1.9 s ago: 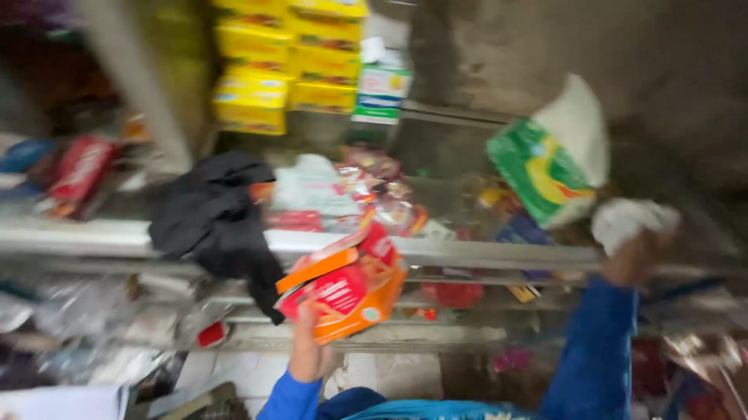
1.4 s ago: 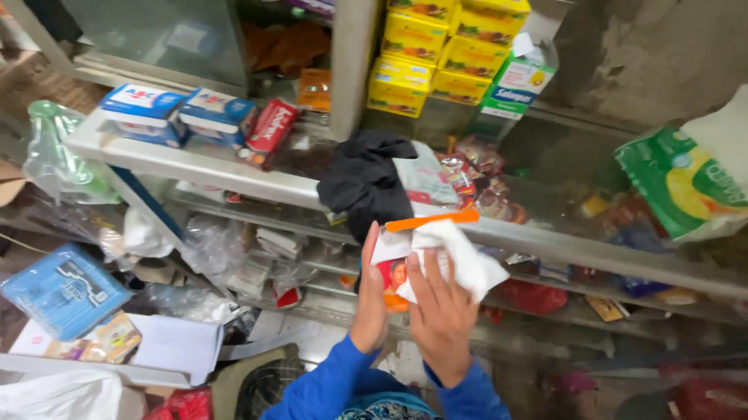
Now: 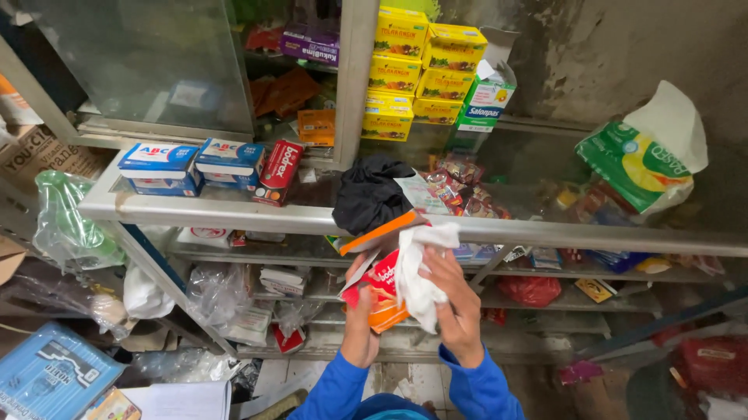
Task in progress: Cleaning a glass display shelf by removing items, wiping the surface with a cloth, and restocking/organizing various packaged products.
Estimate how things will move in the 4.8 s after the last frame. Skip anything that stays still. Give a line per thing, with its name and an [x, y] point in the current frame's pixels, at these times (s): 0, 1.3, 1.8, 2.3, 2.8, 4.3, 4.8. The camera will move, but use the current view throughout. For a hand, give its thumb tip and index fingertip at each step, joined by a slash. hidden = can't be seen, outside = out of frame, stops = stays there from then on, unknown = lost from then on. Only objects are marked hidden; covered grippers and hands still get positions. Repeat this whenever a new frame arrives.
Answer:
orange and red Bodrex Migra box: [381, 278] [403, 287] [374, 267] [372, 241] [410, 255] [440, 287] [440, 303]
crumpled white tissue: [421, 271] hidden [463, 283] [462, 284] [420, 323] [495, 266] [518, 263]
left hand: [365, 287]/[366, 255] [413, 327]/[383, 290] [355, 312]/[360, 296] [366, 289]/[352, 274] [400, 287]/[346, 240] [385, 315]/[388, 252] [383, 337]/[399, 255]
right hand: [437, 297]/[419, 269] [430, 299]/[418, 286] [476, 294]/[476, 283] [471, 321]/[471, 299] [457, 303]/[433, 283] [485, 284]/[464, 278] [483, 312]/[496, 273]

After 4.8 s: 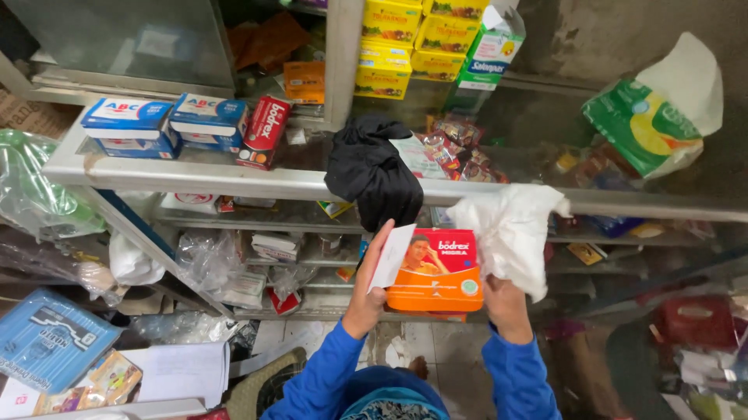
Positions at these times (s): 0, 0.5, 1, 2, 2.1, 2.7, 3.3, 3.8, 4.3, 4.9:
orange and red Bodrex Migra box: [435, 272] [435, 289] [429, 294] [406, 273] [403, 273] [369, 288] [364, 256] [433, 167] [452, 105] [440, 88]
crumpled white tissue: [514, 231] [485, 220] [473, 279] [461, 242] [452, 251] [387, 225] [405, 292] [601, 175] [537, 164] [517, 154]
left hand: [376, 310]/[392, 224] [375, 313]/[407, 245] [383, 289]/[407, 241] [361, 250]/[375, 228] [383, 257]/[371, 227] [349, 254]/[375, 258] [331, 243]/[353, 239] [406, 142]/[417, 140] [459, 84]/[417, 83] [443, 73]/[419, 78]
right hand: [477, 279]/[491, 240] [492, 256]/[457, 241] [458, 306]/[440, 269] [448, 263]/[453, 257] [446, 272]/[449, 266] [410, 275]/[399, 231] [438, 335]/[434, 325] [614, 175]/[633, 140] [521, 121]/[510, 72] [493, 109]/[476, 67]

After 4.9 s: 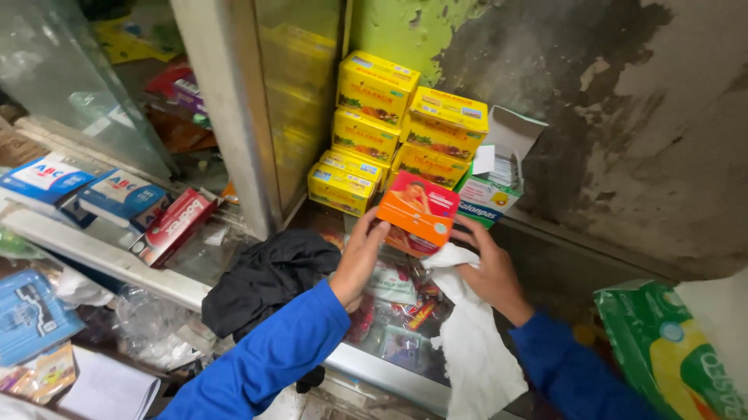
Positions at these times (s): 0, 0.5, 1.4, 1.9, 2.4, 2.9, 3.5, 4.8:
crumpled white tissue: [470, 333] [490, 321] outside outside outside outside outside hidden
black cloth: [267, 280] [267, 280] [267, 280] [267, 280] [267, 280] [267, 280] [267, 280] [275, 320]
left hand: [386, 217]/[377, 205] [380, 241]/[369, 209] outside outside outside outside outside outside
right hand: [461, 263]/[453, 210] [510, 265]/[507, 225] outside outside outside outside outside outside/[267, 403]

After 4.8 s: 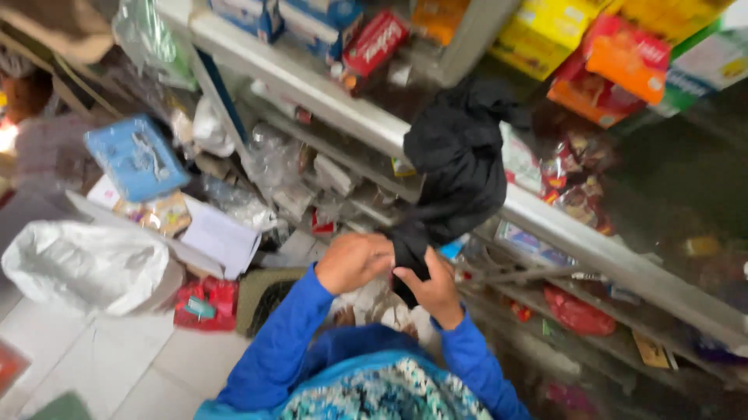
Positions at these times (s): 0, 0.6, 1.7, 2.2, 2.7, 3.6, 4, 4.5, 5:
crumpled white tissue: hidden outside outside outside outside outside outside outside [490, 269]
black cloth: [458, 163] [456, 160] [451, 153] [453, 163] [451, 154] [445, 157] [445, 135] [454, 145] [454, 145]
red pill blister pack: hidden [407, 250] hidden [418, 246] [454, 217] [378, 220] [402, 234] [506, 260] [477, 255]
left hand: [395, 255]/[394, 260] [392, 227]/[387, 240] [417, 228]/[415, 234] [409, 221]/[406, 227] [423, 225]/[431, 211] [377, 237]/[376, 213] [386, 221]/[405, 212] [496, 248]/[506, 227] [489, 260]/[512, 231]
right hand: [394, 267]/[405, 250] [449, 250]/[431, 238] [440, 222]/[433, 216] [461, 228]/[446, 197] [447, 211]/[443, 226] [413, 212]/[414, 222] [450, 254]/[450, 239] outside [519, 271]/[525, 239]

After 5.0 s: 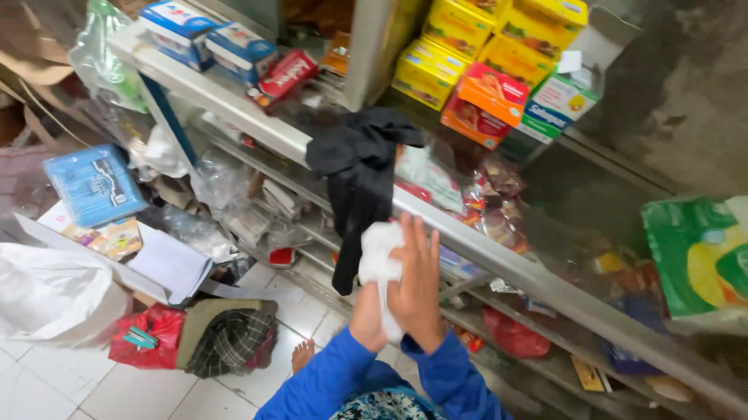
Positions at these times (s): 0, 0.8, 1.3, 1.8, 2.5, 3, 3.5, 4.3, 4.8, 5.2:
crumpled white tissue: [381, 268] [358, 209] [338, 240] [313, 235] [293, 285] [313, 275] [299, 273] [573, 219] [535, 111] [539, 132]
red pill blister pack: [376, 261] [338, 254] hidden hidden hidden [336, 231] [321, 225] [563, 178] [503, 96] [508, 88]
left hand: [385, 262]/[409, 239] [327, 242]/[350, 228] [308, 226]/[329, 195] [281, 221]/[333, 195] [296, 222]/[341, 215] [300, 211]/[339, 201] [279, 202]/[324, 192] [473, 96]/[486, 82] [510, 52]/[507, 45] [510, 56]/[505, 50]
right hand: [403, 267]/[410, 239] [369, 206]/[357, 190] [331, 238]/[352, 207] [309, 242]/[312, 210] [286, 286]/[291, 249] [309, 280]/[307, 266] [303, 284]/[299, 264] [578, 213]/[580, 204] [534, 118]/[542, 95] [535, 137]/[535, 111]

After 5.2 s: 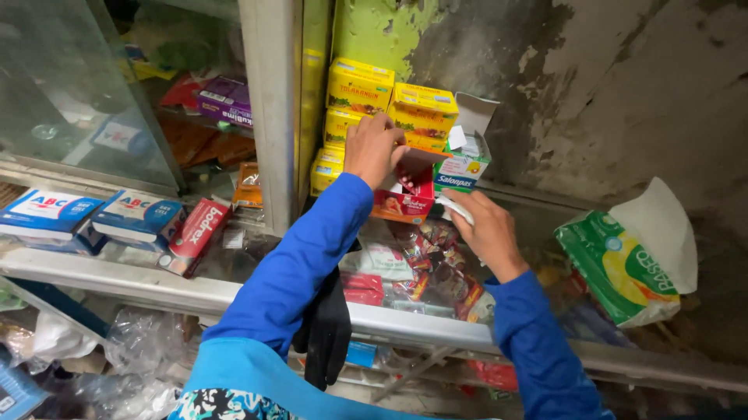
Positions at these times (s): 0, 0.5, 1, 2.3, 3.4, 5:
crumpled white tissue: [453, 209] [439, 159] [448, 153] [461, 162] outside [500, 405]
red pill blister pack: [408, 184] [408, 184] [421, 157] hidden hidden hidden
left hand: [404, 149]/[399, 145] [392, 161]/[385, 145] [399, 164]/[383, 158] [400, 163]/[390, 170] outside/[425, 410] [468, 370]/[482, 379]
right hand: [452, 214]/[444, 193] [437, 161]/[434, 155] [442, 152]/[444, 151] [449, 161]/[447, 145] outside/[491, 415] [484, 384]/[483, 380]

